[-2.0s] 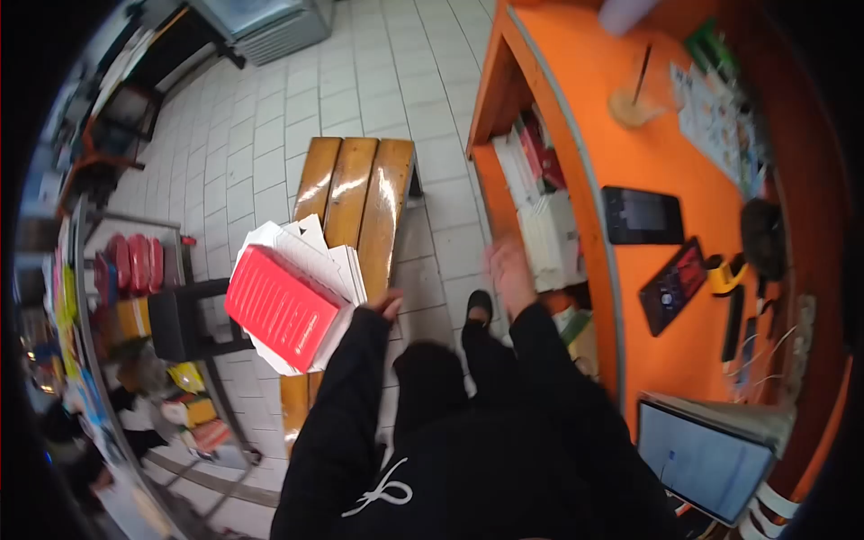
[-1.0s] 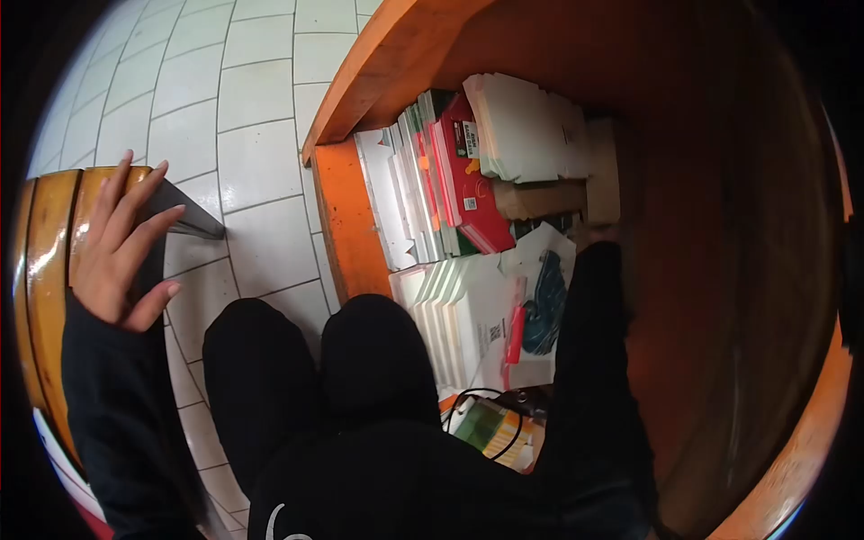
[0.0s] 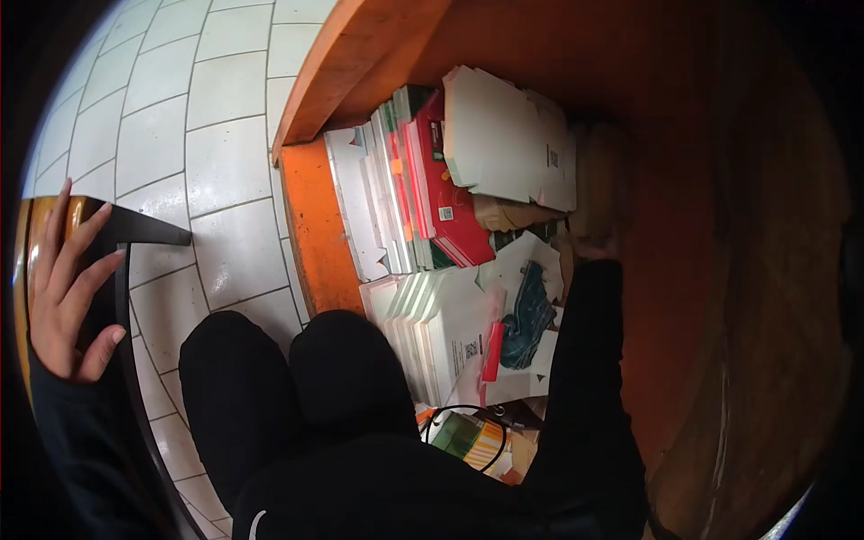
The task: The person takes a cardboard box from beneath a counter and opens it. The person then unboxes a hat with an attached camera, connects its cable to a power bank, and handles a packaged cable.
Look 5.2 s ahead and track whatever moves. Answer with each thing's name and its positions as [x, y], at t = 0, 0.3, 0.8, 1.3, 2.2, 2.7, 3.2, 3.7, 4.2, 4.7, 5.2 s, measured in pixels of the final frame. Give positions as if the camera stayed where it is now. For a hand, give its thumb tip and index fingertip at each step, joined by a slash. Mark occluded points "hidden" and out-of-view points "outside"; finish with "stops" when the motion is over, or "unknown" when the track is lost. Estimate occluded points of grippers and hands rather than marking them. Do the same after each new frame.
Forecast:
brown cardboard box with barcode sticker: [598, 182] [598, 175] [603, 180] [630, 291] hidden hidden hidden hidden outside outside outside
left hand: [119, 321]/[90, 252] [115, 315]/[91, 256] [112, 318]/[95, 257] [117, 316]/[95, 256] [717, 525]/[587, 381] unknown
right hand: [602, 220]/[588, 223] [598, 214]/[574, 233] [620, 227]/[598, 224] [636, 347]/[630, 325] outside unknown

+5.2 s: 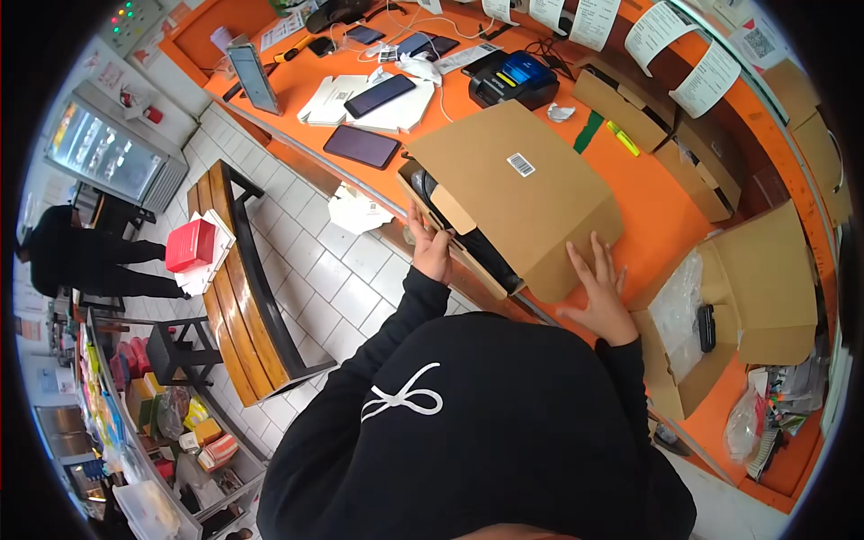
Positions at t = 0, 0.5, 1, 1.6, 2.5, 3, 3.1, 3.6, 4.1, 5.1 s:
brown cardboard box with barcode sticker: [506, 202] [528, 209] [522, 207] [551, 192] stops
black cap with attached camera and cable: [473, 246] [510, 225] [517, 221] [579, 215] [450, 145] [416, 257] [414, 262] [364, 328] [241, 301] [234, 262]
black oblong camera cover: hidden hidden hidden hidden hidden [351, 310] [360, 321] [304, 372] [224, 346] [200, 291]
left hand: [447, 232]/[413, 198] [443, 255]/[411, 211] [456, 253]/[445, 239] [367, 268]/[390, 255] [372, 241]/[315, 119] [419, 326]/[330, 238] [415, 333]/[332, 260] [360, 380]/[278, 318] [284, 360]/[181, 303] [211, 300]/[216, 243]
right hand: [588, 297]/[574, 255] [707, 198]/[733, 197] [585, 179]/[597, 172] [605, 166]/[598, 153] [501, 104]/[494, 82] [440, 294]/[377, 264] [430, 302]/[399, 292] [343, 299]/[294, 266] [268, 369]/[228, 353] [211, 297]/[185, 263]

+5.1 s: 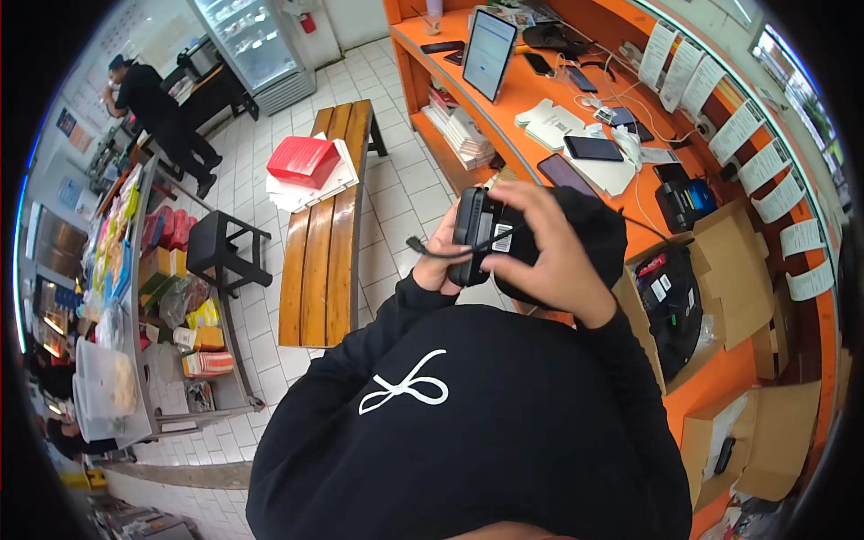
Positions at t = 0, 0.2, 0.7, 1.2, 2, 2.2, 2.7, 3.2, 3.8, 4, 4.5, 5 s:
black cap with attached camera and cable: [547, 240] [539, 204] [526, 254] [524, 255] [607, 254] [640, 250] [691, 257] [701, 272] [718, 280] [745, 291] [759, 303] [764, 315]
black oblong camera cover: [462, 235] [459, 228] [448, 223] [434, 242] [572, 227] [638, 225] [712, 234] [731, 257] [728, 249] [684, 225] [626, 229] [638, 236]
left hand: [474, 253]/[481, 195] [483, 282]/[478, 183] [463, 216]/[476, 196] [444, 214]/[478, 213] [559, 274]/[565, 201] [598, 275]/[602, 203] [656, 265]/[652, 207] [662, 293]/[669, 229] [657, 246]/[654, 206] [639, 202]/[643, 186] [607, 225]/[601, 197] [611, 251]/[608, 215]
right hand: [497, 255]/[498, 200] [488, 281]/[519, 218] [515, 228]/[507, 210] [484, 216]/[473, 186] [556, 308]/[606, 222] [594, 312]/[650, 239] [649, 298]/[693, 246] [654, 318]/[707, 279] [676, 327]/[731, 288] [729, 317]/[767, 293] [790, 327]/[794, 299] [810, 341]/[805, 281]

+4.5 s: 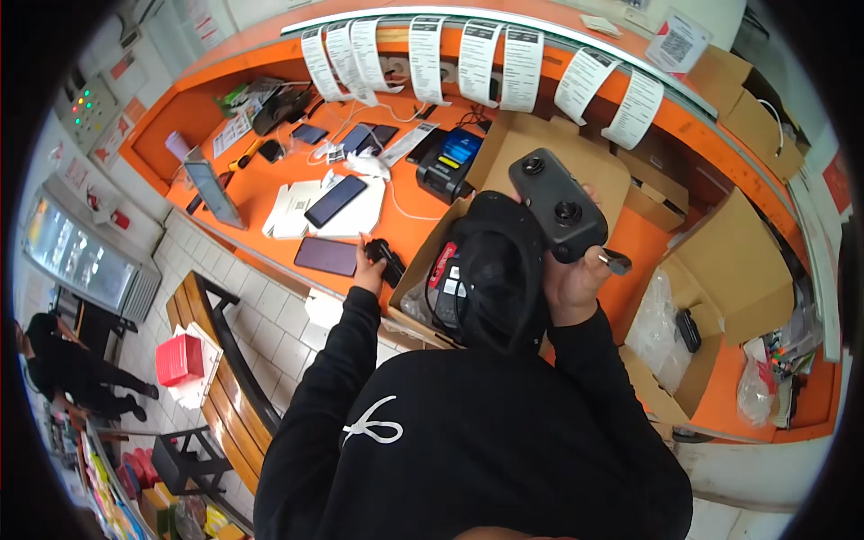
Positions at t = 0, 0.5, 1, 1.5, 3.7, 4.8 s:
black cap with attached camera and cable: [513, 256] [551, 248] [565, 264] [366, 233] [316, 57] hidden
left hand: [383, 261]/[364, 239] [402, 280]/[377, 253] [333, 358]/[338, 352] [231, 314]/[281, 253] [151, 89]/[205, 41] unknown
right hand: [584, 249]/[588, 185] [662, 205]/[590, 147] [655, 204]/[595, 156] [345, 318]/[316, 241] unknown

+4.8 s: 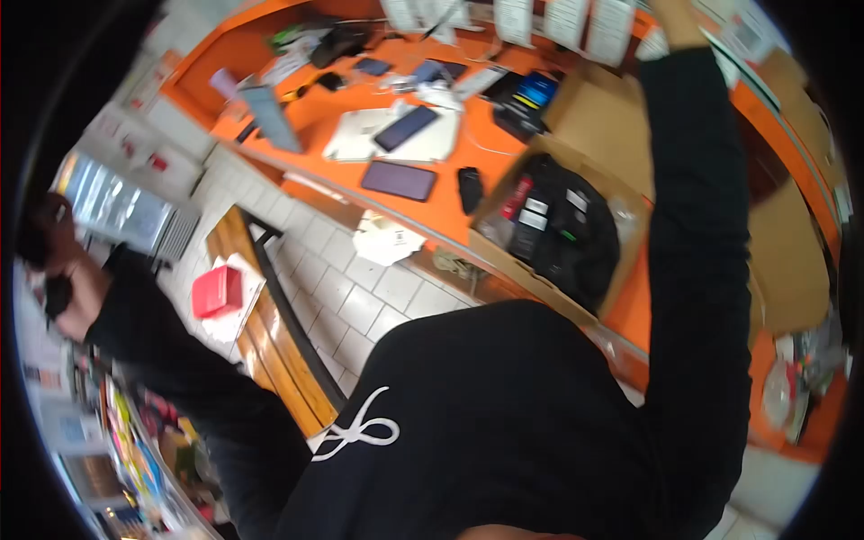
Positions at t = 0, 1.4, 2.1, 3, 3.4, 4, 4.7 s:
black cap with attached camera and cable: hidden [210, 262] [239, 235] [197, 276] [191, 294] [190, 290] [170, 304]
left hand: [45, 272]/[44, 208] [194, 258]/[204, 242] [200, 260]/[212, 236] [279, 333]/[217, 293] [262, 350]/[212, 310] [245, 366]/[202, 393] [222, 383]/[174, 336]

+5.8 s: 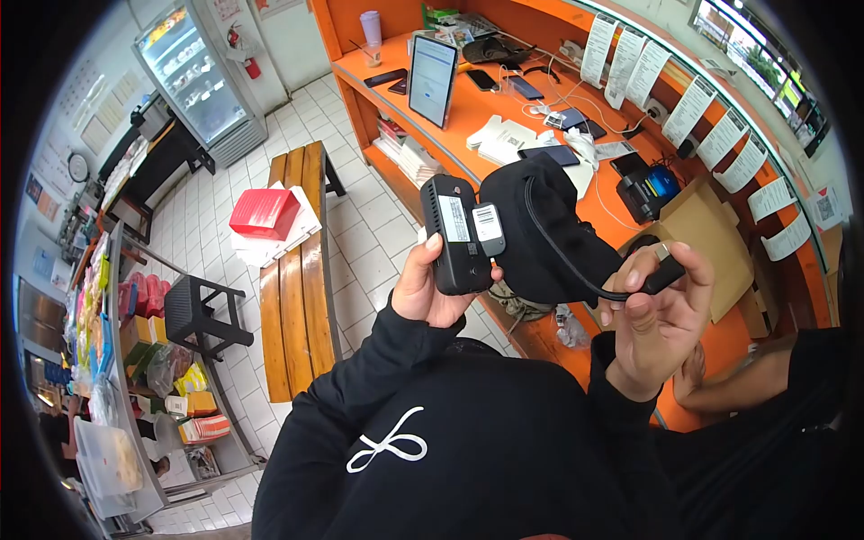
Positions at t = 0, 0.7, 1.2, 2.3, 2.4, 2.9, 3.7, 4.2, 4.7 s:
black cap with attached camera and cable: [527, 232] [519, 239] [609, 239] [696, 371] [700, 369] [701, 404] [697, 408] [694, 436] [702, 437]
left hand: [424, 232]/[470, 213] [421, 233]/[465, 216] [551, 292]/[559, 232] [618, 453]/[670, 433] [621, 450]/[671, 442] [646, 470]/[662, 471] [641, 466]/[665, 472] [637, 479]/[685, 429] [630, 480]/[680, 439]
right hand: [635, 307]/[671, 232] [620, 273]/[648, 206] [709, 339]/[723, 316] [702, 418]/[719, 417] [695, 421]/[707, 420] [678, 445]/[696, 428] [681, 451]/[690, 438] [696, 459]/[713, 462] [687, 465]/[708, 475]

